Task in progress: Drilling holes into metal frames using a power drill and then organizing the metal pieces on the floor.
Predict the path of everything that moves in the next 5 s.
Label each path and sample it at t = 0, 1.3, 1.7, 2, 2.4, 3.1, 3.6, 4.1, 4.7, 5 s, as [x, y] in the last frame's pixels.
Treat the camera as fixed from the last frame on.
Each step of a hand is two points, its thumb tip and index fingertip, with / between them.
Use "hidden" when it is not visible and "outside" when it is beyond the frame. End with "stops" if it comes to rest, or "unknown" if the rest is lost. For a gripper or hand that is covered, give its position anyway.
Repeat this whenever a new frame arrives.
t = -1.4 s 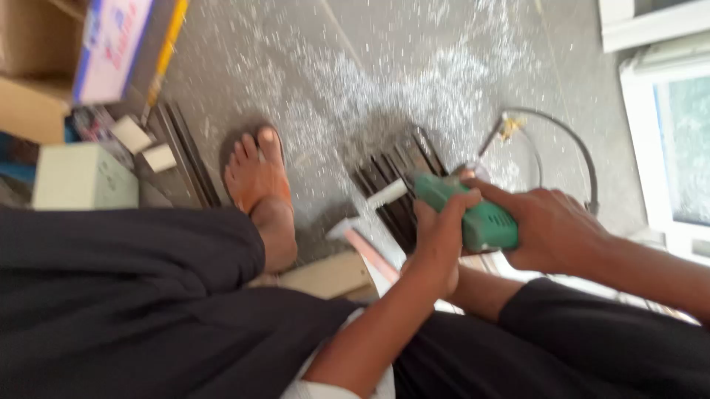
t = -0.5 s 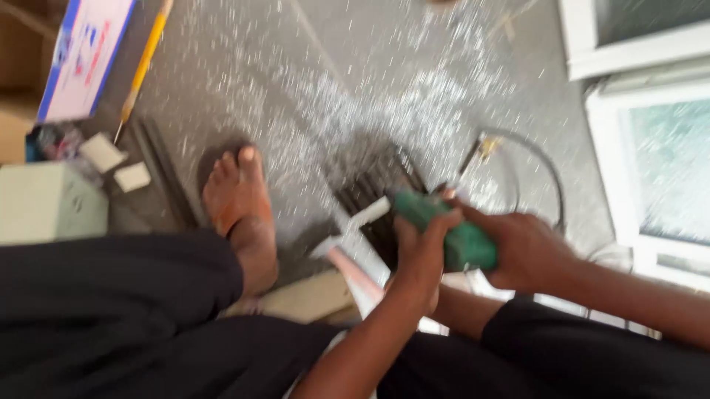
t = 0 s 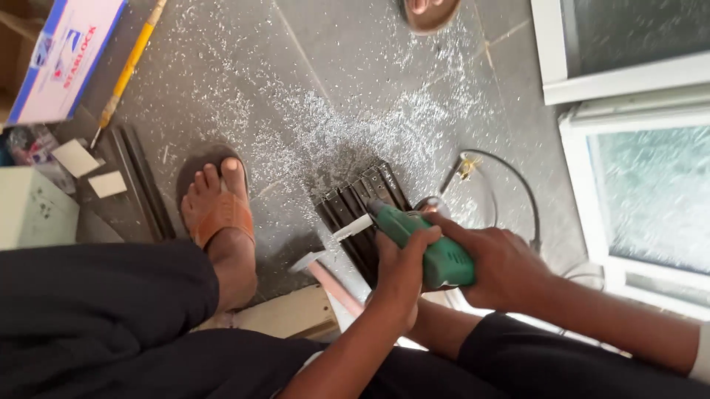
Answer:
green corded power drill: [427, 244] [428, 240] [432, 244] [431, 242] [429, 238] [429, 237] [422, 234] [423, 231] [428, 227] [425, 232]
left hand: [433, 232]/[411, 218] [434, 231]/[414, 222] [438, 230]/[411, 218] [439, 227]/[415, 221] [435, 225]/[411, 216] [431, 221]/[405, 215] [430, 219]/[410, 212] [435, 216]/[410, 215] [439, 215]/[419, 207] [435, 219]/[413, 206]
right hand: [468, 278]/[423, 203] [467, 278]/[429, 207] [465, 281]/[432, 203] [458, 282]/[430, 203] [463, 278]/[429, 200] [460, 275]/[420, 197] [470, 279]/[428, 207] [461, 268]/[427, 199] [468, 263]/[433, 190] [470, 272]/[431, 198]

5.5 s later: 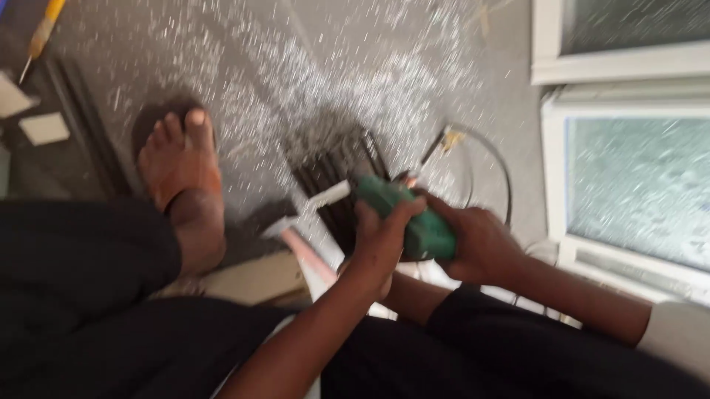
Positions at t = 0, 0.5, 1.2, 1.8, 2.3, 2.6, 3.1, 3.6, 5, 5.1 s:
green corded power drill: [407, 217] [404, 219] [408, 216] [408, 211] [406, 208] [405, 209] [404, 213] [407, 214] [398, 225] [392, 214]
left hand: [416, 204]/[390, 188] [412, 208]/[386, 198] [416, 202]/[389, 189] [419, 200]/[389, 191] [414, 190]/[389, 191] [410, 192]/[391, 187] [412, 196]/[388, 186] [416, 199]/[390, 188] [395, 202]/[387, 188] [390, 201]/[386, 189]
right hand: [446, 260]/[418, 192] [441, 265]/[412, 195] [441, 251]/[417, 183] [439, 248]/[411, 173] [442, 246]/[403, 172] [442, 247]/[402, 172] [442, 255]/[405, 175] [445, 255]/[405, 173] [446, 246]/[399, 182] [442, 241]/[395, 177]

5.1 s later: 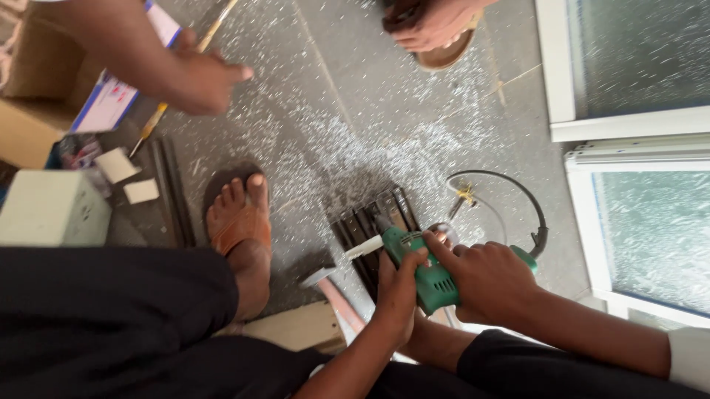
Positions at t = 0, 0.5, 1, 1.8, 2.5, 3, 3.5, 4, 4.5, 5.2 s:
green corded power drill: [424, 267] [438, 258] [437, 251] [438, 273] [445, 254] [440, 267] [437, 262] [436, 260] [436, 257] [436, 245]
left hand: [422, 255]/[417, 243] [439, 244]/[419, 240] [437, 236]/[419, 232] [439, 283]/[421, 254] [428, 271]/[441, 256] [441, 251]/[442, 244] [435, 244]/[437, 237] [435, 241]/[435, 235] [434, 238]/[435, 234] [429, 223]/[434, 225]
right hand: [474, 295]/[425, 233] [478, 298]/[430, 222] [475, 292]/[437, 219] [458, 316]/[439, 243] [461, 287]/[453, 232] [447, 309]/[449, 242] [446, 302]/[439, 231] [446, 302]/[443, 230] [442, 298]/[441, 226] [439, 289]/[437, 219]

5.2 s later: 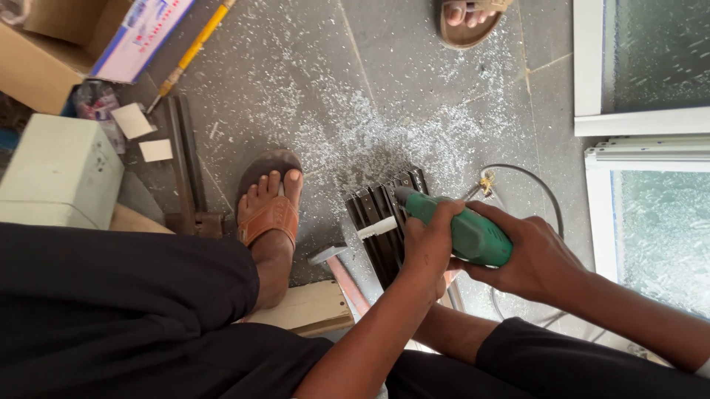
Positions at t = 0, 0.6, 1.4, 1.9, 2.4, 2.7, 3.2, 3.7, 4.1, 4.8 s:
green corded power drill: [461, 227] [457, 229] [454, 229] [468, 250] [451, 251] [448, 247] [439, 241] [433, 243] [433, 246] [451, 257]
left hand: [457, 204]/[459, 208] [452, 203]/[458, 212] [443, 205]/[450, 208] [458, 230]/[452, 224] [442, 230]/[443, 227] [438, 227]/[440, 225] [431, 219]/[436, 220] [421, 222]/[432, 222] [412, 221]/[428, 217] [437, 233]/[439, 231]
right hand: [463, 272]/[463, 202] [457, 273]/[460, 205] [458, 274]/[458, 206] [473, 298]/[467, 221] [463, 296]/[452, 216] [457, 294]/[447, 213] [447, 286]/[439, 214] [459, 285]/[440, 211] [463, 278]/[434, 213] [467, 299]/[449, 220]

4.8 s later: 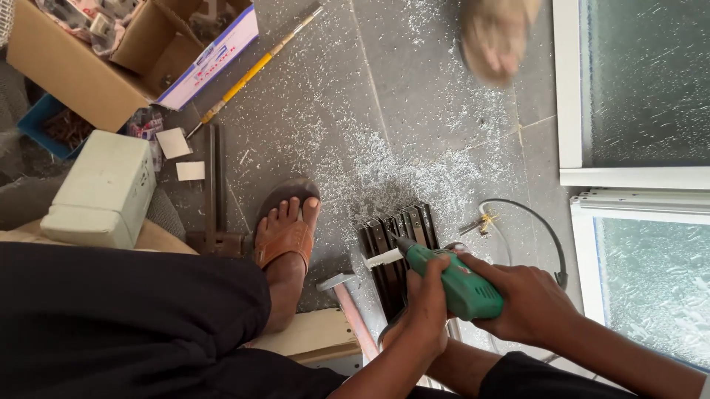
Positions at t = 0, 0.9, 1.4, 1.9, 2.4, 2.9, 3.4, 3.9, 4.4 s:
green corded power drill: [455, 282] [453, 280] [452, 281] [449, 276] [445, 279] [437, 286] [438, 287] [436, 287] [454, 287]
left hand: [442, 258]/[442, 259] [440, 256]/[449, 254] [442, 256]/[449, 258] [437, 251]/[447, 256] [432, 254]/[437, 261] [417, 260]/[437, 258] [419, 262]/[439, 258] [418, 261]/[438, 258] [427, 265]/[437, 268]

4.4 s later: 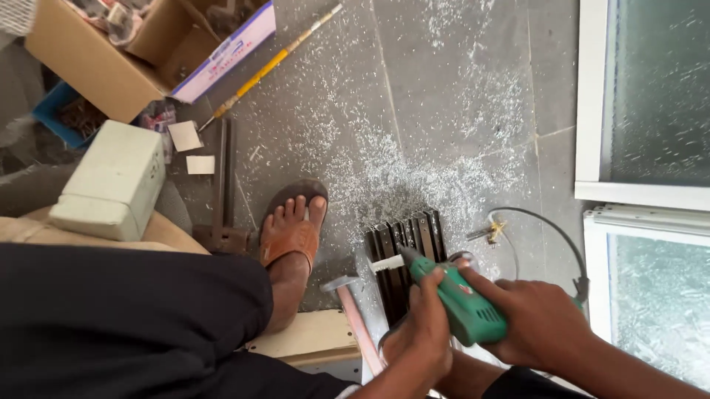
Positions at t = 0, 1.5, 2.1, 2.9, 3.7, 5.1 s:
green corded power drill: [459, 298] [431, 291] [445, 290] [433, 284] [433, 304] [413, 291]
left hand: [433, 274]/[443, 277] [405, 265]/[423, 264] [413, 257]/[427, 264] [404, 261]/[422, 259] [399, 275]/[417, 278] [398, 277]/[410, 274]
right hand: [480, 341]/[457, 262] [485, 330]/[433, 265] [495, 329]/[437, 254] [484, 322]/[434, 261] [479, 334]/[422, 269] [465, 327]/[412, 267]

